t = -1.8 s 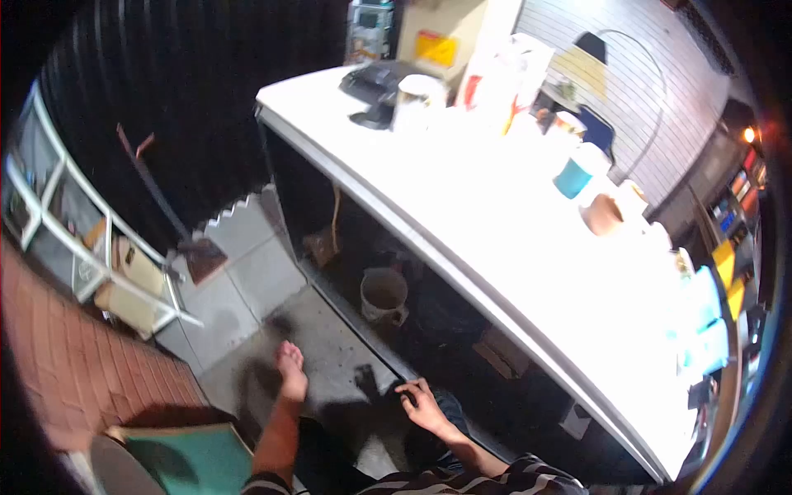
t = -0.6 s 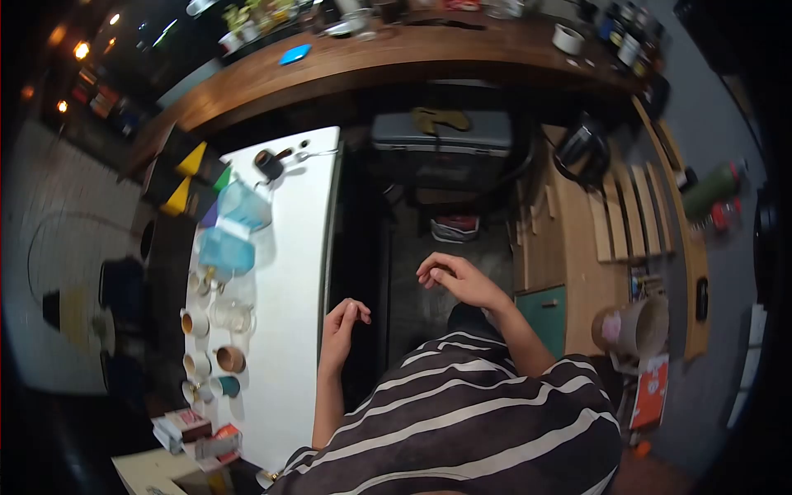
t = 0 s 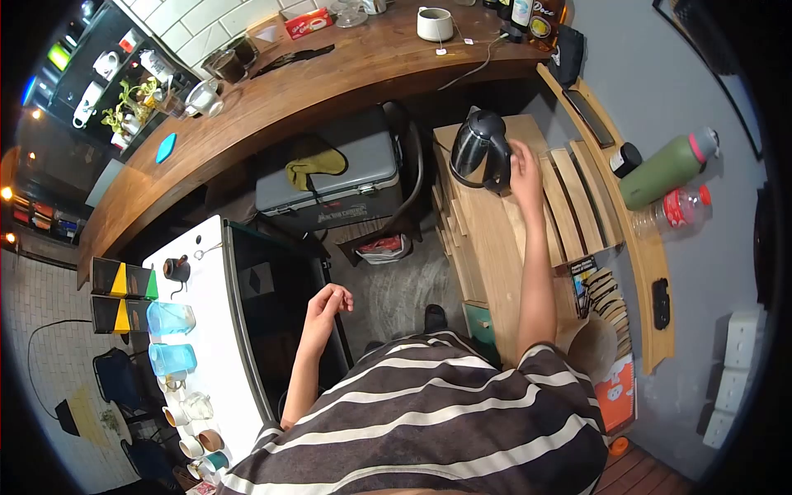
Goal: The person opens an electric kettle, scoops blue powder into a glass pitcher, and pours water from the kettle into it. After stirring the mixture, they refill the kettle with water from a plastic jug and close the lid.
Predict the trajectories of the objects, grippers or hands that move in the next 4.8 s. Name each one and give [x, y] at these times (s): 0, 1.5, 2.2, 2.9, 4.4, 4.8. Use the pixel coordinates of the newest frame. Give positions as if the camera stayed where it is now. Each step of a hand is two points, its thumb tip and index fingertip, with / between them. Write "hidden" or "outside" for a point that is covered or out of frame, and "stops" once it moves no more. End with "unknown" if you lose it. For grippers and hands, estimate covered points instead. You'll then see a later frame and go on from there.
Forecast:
left hand: [340, 286]/[350, 296] [459, 127]/[458, 125] [437, 133]/[436, 131] [426, 145]/[430, 148] [344, 173]/[349, 178] [266, 251]/[275, 255]
right hand: [511, 153]/[513, 136] [498, 141]/[508, 124] [501, 143]/[509, 126] [505, 166]/[518, 151] [421, 122]/[416, 111] [341, 175]/[334, 168]

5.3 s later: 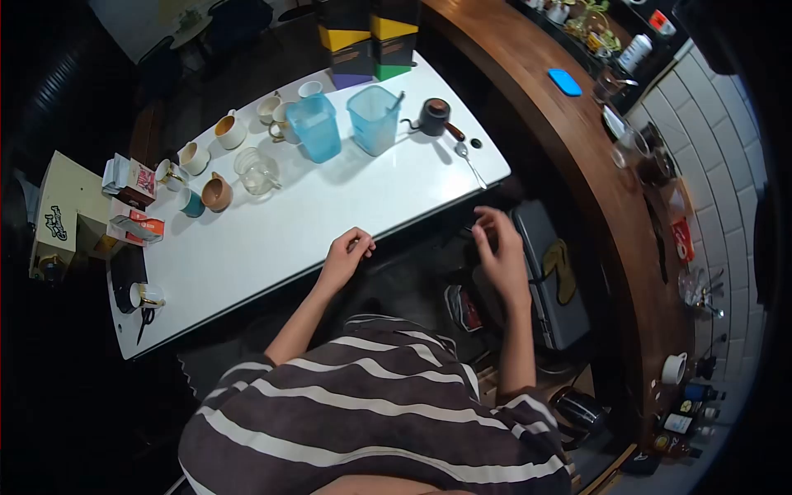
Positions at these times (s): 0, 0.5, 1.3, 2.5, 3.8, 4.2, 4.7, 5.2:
round black lid with wooden knob: [437, 109] [437, 107] [449, 87] [437, 111] stops
clear glass pitcher: [257, 172] [257, 172] [257, 172] [257, 172] [257, 172] [255, 177] [288, 194] [320, 188]
left hand: [370, 235]/[371, 244] [322, 207]/[329, 215] [360, 174]/[367, 180] [319, 192]/[327, 197] [206, 220]/[203, 221] [236, 214]/[229, 207] [285, 211]/[271, 190] [320, 202]/[299, 188]
right hand: [479, 227]/[481, 210] [438, 108]/[433, 91] [450, 76]/[448, 68] [435, 101]/[436, 101] [282, 169]/[283, 163] [265, 185]/[269, 190] [296, 217]/[296, 214] [404, 100]/[415, 84]

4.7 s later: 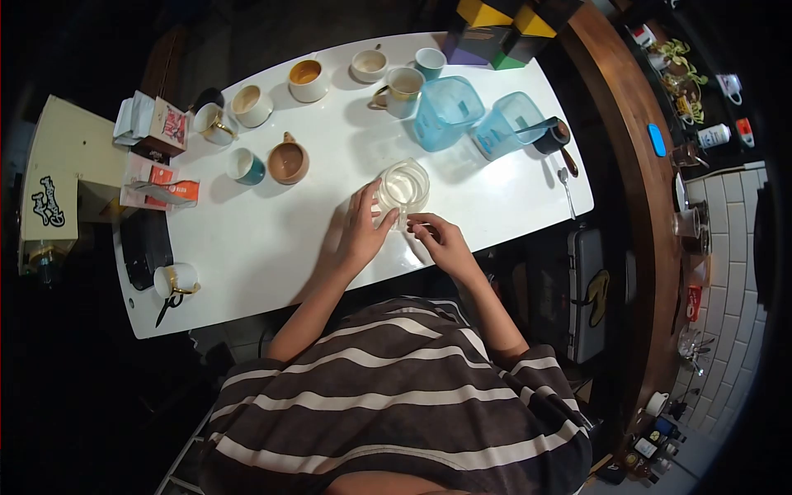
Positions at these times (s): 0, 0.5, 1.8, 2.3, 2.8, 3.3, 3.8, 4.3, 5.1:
clear glass pitcher: [402, 189] [440, 186] [460, 185] stops
blue plastic container of blue powder: [447, 113] [447, 113] [458, 121] [481, 128] [484, 133] [479, 133] [463, 130] [460, 125] [476, 117]
long metal spoon: [528, 130] [528, 130] [539, 119] [513, 132] [485, 136] [498, 134] [508, 131] [498, 122] [497, 116]
left hand: [396, 209]/[378, 178] [436, 205]/[411, 181] [462, 146]/[456, 81] [486, 159]/[494, 91] [491, 164]/[504, 101] [485, 171]/[506, 105] [474, 161]/[471, 94] [464, 162]/[476, 87] [476, 156]/[508, 84]
right hand: [418, 226]/[413, 219] [566, 136]/[575, 120] [557, 127]/[552, 114] [543, 155]/[543, 135] [510, 151]/[508, 131] [527, 130]/[522, 129] [562, 126]/[550, 126] [540, 144]/[537, 128] [528, 120]/[526, 115]

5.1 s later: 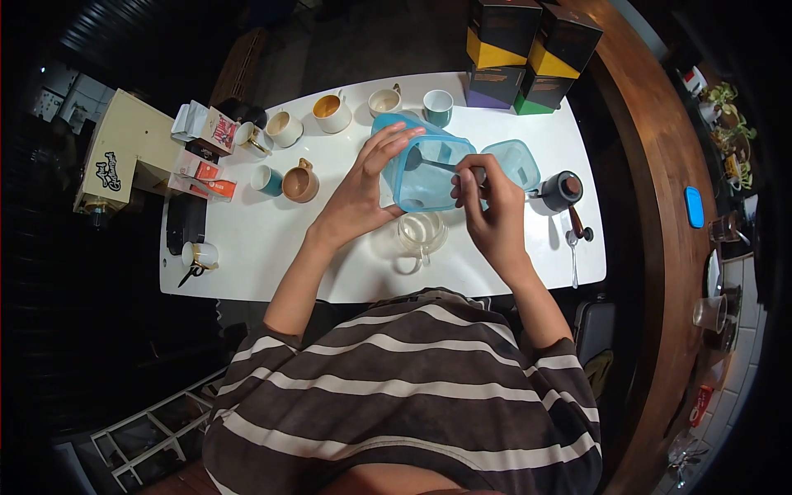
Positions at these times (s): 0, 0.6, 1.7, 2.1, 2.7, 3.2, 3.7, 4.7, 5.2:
blue plastic container of blue powder: [426, 167] [410, 168] [368, 171] [401, 176] [422, 177] [414, 172] [351, 161] [363, 164] [431, 150]
long metal spoon: [445, 167] [468, 175] [454, 224] [439, 188] [436, 180] [455, 179] [478, 189] [456, 199] [446, 174]
left hand: [414, 206]/[414, 137] [404, 203]/[384, 133] [374, 199]/[332, 149] [397, 210]/[369, 149] [417, 214]/[400, 151] [413, 208]/[388, 145] [364, 189]/[309, 145] [376, 192]/[323, 145] [434, 187]/[400, 116]
right hand: [460, 173]/[461, 168] [521, 179]/[507, 177] [486, 246]/[474, 237] [475, 230]/[458, 215] [451, 192]/[445, 180] [501, 178]/[492, 176] [540, 189]/[525, 188] [496, 219]/[490, 215] [454, 172]/[455, 163]

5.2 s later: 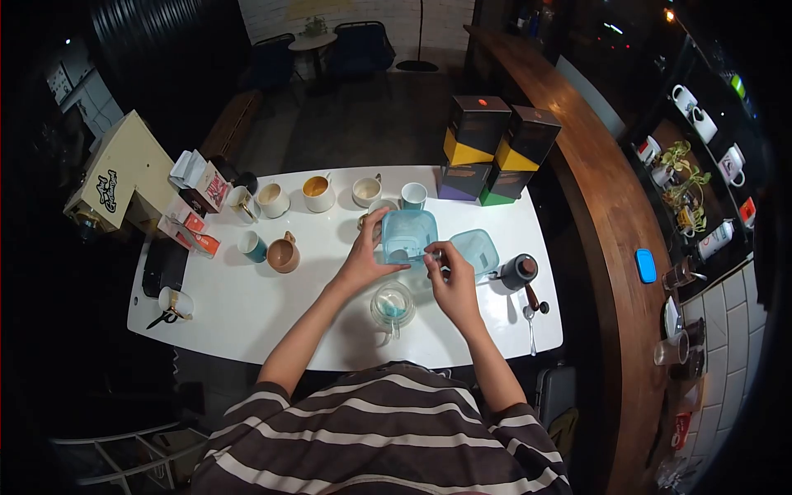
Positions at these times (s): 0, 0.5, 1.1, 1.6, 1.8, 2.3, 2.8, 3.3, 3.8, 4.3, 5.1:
black gooseneck kettle: [519, 272] [519, 272] [518, 271] [519, 271] [528, 267] [502, 320] [476, 327] [461, 317] [461, 310] [456, 306] [447, 306]
round black lid with wooden knob: [526, 267] [526, 267] [526, 266] [527, 266] [538, 263] [511, 321] [477, 330] [454, 325] [446, 320] [439, 318] [429, 324]
clear glass pitcher: [392, 306] [392, 306] [392, 306] [392, 306] [394, 304] [396, 313] [401, 325] [398, 324] stops
left hand: [408, 268]/[385, 206] [407, 261]/[389, 210] [410, 264]/[395, 211] [375, 308]/[352, 268] [386, 330]/[373, 283] [389, 334]/[392, 290] [395, 347]/[402, 299] [396, 344]/[394, 299] unknown
right hand: [428, 256]/[429, 248] [528, 266]/[524, 267] [541, 259]/[524, 291] [534, 263]/[529, 292] [546, 260]/[540, 293] [517, 323]/[502, 355] [479, 335]/[471, 366] [453, 330]/[461, 360] [444, 327]/[460, 352] [435, 327]/[455, 343] [426, 333]/[453, 338]

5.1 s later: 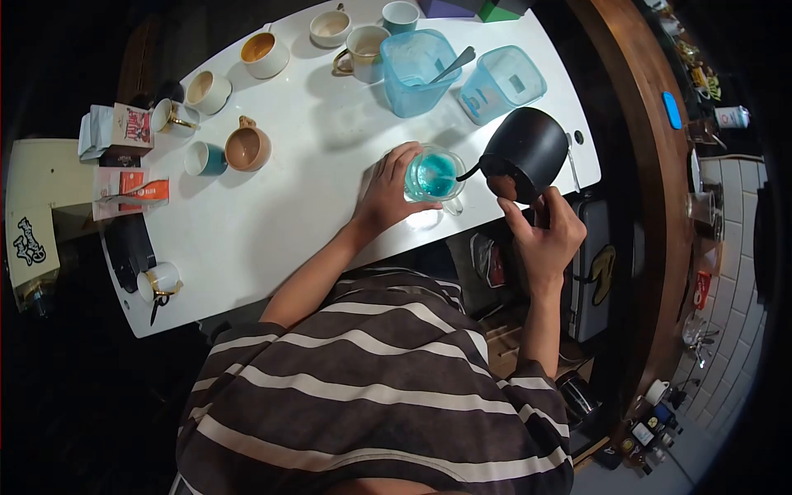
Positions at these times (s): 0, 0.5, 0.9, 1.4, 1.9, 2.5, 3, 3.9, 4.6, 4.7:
black gooseneck kettle: [525, 153] [522, 150] [524, 148] [528, 146] [517, 135] [518, 131] [511, 134] [511, 138] [519, 137] [521, 137]
round black lid with wooden knob: [505, 182] [498, 182] [499, 184] [503, 183] [495, 171] [495, 170] [492, 171] [493, 176] stops
right hand: [501, 194]/[537, 196] [495, 194]/[532, 182] [496, 196]/[537, 189] [499, 196]/[542, 189] [494, 184]/[534, 175] [492, 182]/[534, 182] [491, 183]/[530, 179] [493, 191]/[534, 185] [501, 192]/[539, 176] [499, 193]/[541, 187]

